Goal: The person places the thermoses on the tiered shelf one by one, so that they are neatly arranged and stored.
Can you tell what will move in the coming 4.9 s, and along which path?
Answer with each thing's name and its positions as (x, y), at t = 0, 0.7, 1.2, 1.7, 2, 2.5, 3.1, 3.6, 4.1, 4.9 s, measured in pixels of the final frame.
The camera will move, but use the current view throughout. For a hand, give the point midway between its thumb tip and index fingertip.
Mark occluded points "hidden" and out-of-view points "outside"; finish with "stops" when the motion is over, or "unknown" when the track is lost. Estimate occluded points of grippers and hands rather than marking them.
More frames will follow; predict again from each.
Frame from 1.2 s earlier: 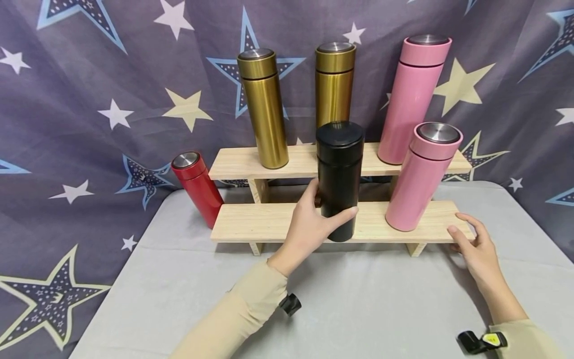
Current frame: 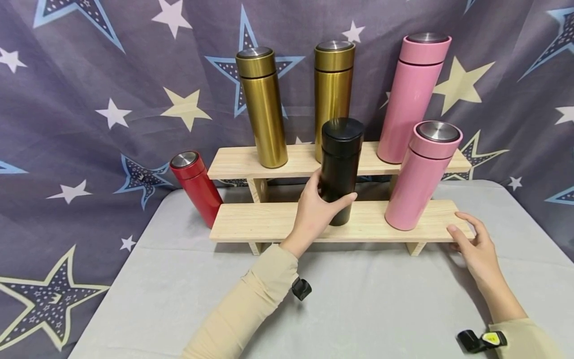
left hand: (336, 179) (335, 179) (333, 183) (313, 190) (289, 193) (246, 200) (205, 202) (189, 202) (191, 194) (194, 189)

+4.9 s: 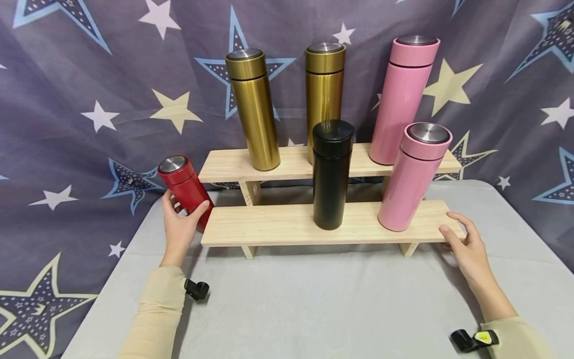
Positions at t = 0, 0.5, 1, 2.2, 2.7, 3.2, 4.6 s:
red thermos: (187, 192) (183, 197) (175, 200) (155, 205) (163, 204) (195, 197) (256, 186)
left hand: (185, 192) (180, 195) (173, 199) (155, 205) (164, 202) (194, 197) (253, 185)

